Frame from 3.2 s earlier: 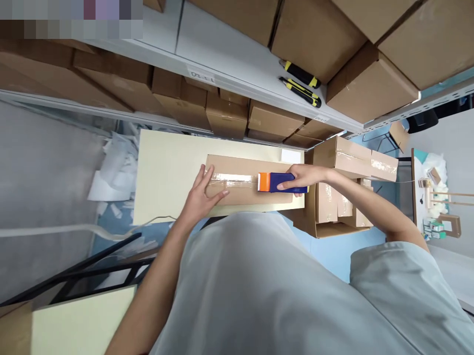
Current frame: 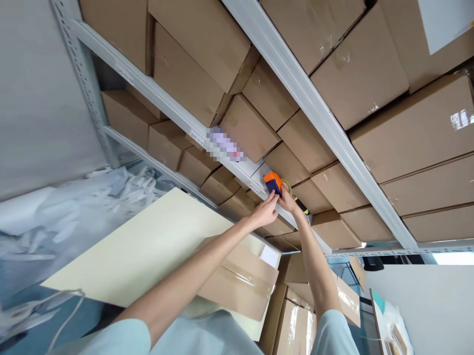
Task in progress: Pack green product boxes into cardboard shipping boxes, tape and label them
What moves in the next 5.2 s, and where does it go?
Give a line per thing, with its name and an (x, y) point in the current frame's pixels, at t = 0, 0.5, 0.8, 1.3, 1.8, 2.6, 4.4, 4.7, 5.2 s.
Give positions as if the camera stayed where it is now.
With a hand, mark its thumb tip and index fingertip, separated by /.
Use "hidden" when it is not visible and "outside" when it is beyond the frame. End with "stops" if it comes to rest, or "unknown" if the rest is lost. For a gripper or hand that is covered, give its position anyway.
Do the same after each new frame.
long brown cardboard shipping box: (237, 277) (237, 277) (237, 277) (237, 277) (235, 273) (242, 281) (226, 254) (223, 255) (222, 252)
left hand: (276, 212)/(279, 196) (277, 210)/(280, 194) (275, 212)/(278, 196) (202, 261)/(192, 241) (233, 271)/(215, 246) (247, 275)/(242, 246) (178, 265)/(173, 263) (182, 265)/(175, 259) (186, 269)/(185, 252)
right hand: (276, 196)/(274, 190) (274, 193)/(275, 185) (279, 194)/(281, 183) (289, 282)/(288, 268) (259, 279)/(280, 275) (257, 278)/(266, 262) (243, 302)/(244, 295) (240, 301)/(240, 297) (239, 301)/(240, 293)

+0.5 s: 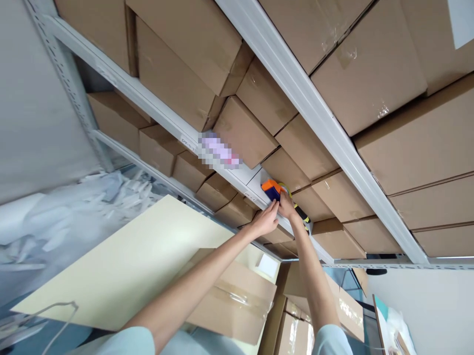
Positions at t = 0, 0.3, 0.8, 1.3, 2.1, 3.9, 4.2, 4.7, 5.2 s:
long brown cardboard shipping box: (230, 294) (230, 294) (230, 294) (230, 291) (237, 301) (221, 268) (218, 269) (217, 266) (218, 263)
left hand: (276, 219)/(280, 201) (274, 223)/(277, 205) (192, 282)/(182, 258) (227, 289)/(208, 261) (242, 294)/(237, 261) (167, 284)/(162, 280) (171, 283)/(165, 275) (176, 287)/(177, 267) (231, 290)/(236, 266)
right hand: (273, 201)/(274, 192) (278, 202)/(280, 190) (288, 302)/(287, 285) (256, 296)/(279, 290) (253, 298)/(264, 277) (238, 323)/(240, 312) (235, 320)/(235, 314) (234, 320)/(236, 309) (270, 311)/(269, 304)

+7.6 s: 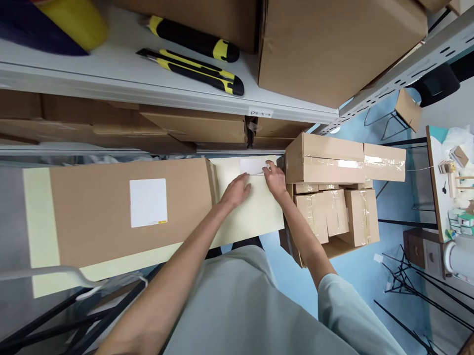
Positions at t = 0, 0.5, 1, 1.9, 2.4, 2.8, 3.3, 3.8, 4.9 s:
white label with yellow tab: (253, 166) (237, 164) (235, 168) (224, 201) (139, 271) (110, 288) (78, 309) (126, 276) (198, 245)
left hand: (248, 184)/(249, 174) (229, 165)/(230, 167) (225, 166)/(225, 170) (209, 201)/(208, 210) (97, 282)/(132, 259) (19, 321)/(94, 257) outside/(75, 290) (95, 340)/(131, 303) (179, 285)/(182, 272)
right hand: (267, 172)/(263, 171) (240, 178)/(231, 172) (249, 174)/(241, 160) (243, 174)/(241, 161) (206, 220)/(207, 204) (127, 285)/(146, 281) (71, 321)/(121, 294) (116, 291)/(154, 267) (198, 256)/(210, 246)

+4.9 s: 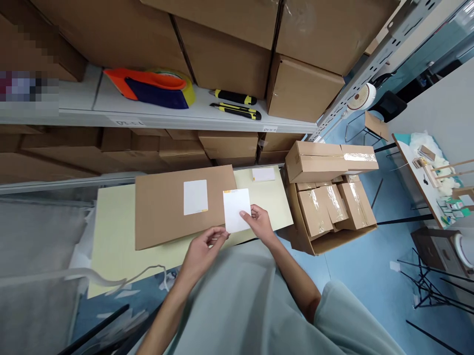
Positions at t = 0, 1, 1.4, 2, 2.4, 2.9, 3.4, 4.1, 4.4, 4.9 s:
white label with yellow tab: (237, 210) (223, 211) (224, 208) (223, 209) (220, 209) (214, 209) (214, 207) (205, 211) (197, 216) (201, 220)
left hand: (229, 233)/(226, 234) (220, 225)/(218, 228) (222, 221)/(220, 225) (221, 223)/(219, 225) (217, 224)/(216, 226) (210, 225)/(210, 227) (212, 223)/(211, 226) (202, 229)/(202, 231) (197, 234)/(197, 236) (202, 237)/(203, 238)
right hand: (240, 212)/(242, 215) (264, 144)/(263, 140) (264, 144)/(265, 143) (265, 144)/(268, 142) unknown

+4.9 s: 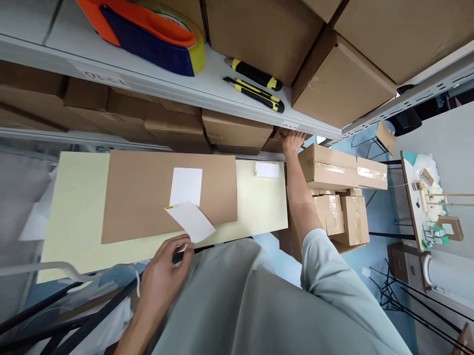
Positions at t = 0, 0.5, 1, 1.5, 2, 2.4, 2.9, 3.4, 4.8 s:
white label with yellow tab: (191, 221) (196, 222) (217, 232) (210, 248) (203, 256) (193, 254) (192, 243) (189, 269) outside
left hand: (189, 243)/(190, 243) (195, 244)/(196, 243) (205, 254)/(206, 255) (193, 300)/(197, 287) (188, 305)/(188, 298) (183, 300)/(186, 291) (179, 287)/(179, 285) (184, 278)/(185, 280) outside
right hand: (283, 131)/(291, 133) (287, 138)/(296, 131) (238, 231)/(236, 240) (221, 272)/(236, 266) (212, 284)/(232, 272) (204, 278)/(223, 266) (202, 265)/(221, 257) (188, 282)/(195, 272) outside/(7, 294)

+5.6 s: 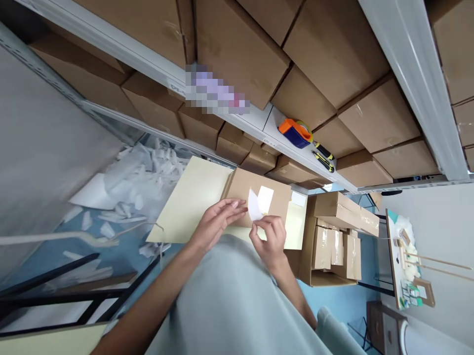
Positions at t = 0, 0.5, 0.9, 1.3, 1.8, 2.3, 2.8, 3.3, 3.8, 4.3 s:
white label with yellow tab: (255, 207) (268, 220) (266, 221) (269, 222) (271, 223) (266, 212) (265, 202) stops
left hand: (240, 203)/(241, 204) (264, 214)/(255, 208) (262, 214)/(254, 207) (268, 217)/(260, 210) (272, 221)/(264, 213) (264, 205)/(257, 198) (260, 195)/(255, 190) (258, 194)/(253, 187) (259, 198)/(259, 191) (257, 207)/(261, 194)
right hand: (255, 226)/(252, 227) (259, 242)/(255, 244) (277, 230)/(275, 231) (275, 226)/(273, 228) (277, 225)/(275, 226) (274, 218)/(272, 218) (272, 203)/(270, 206) (270, 202)/(267, 204) (271, 202)/(271, 203) (268, 208)/(270, 197)

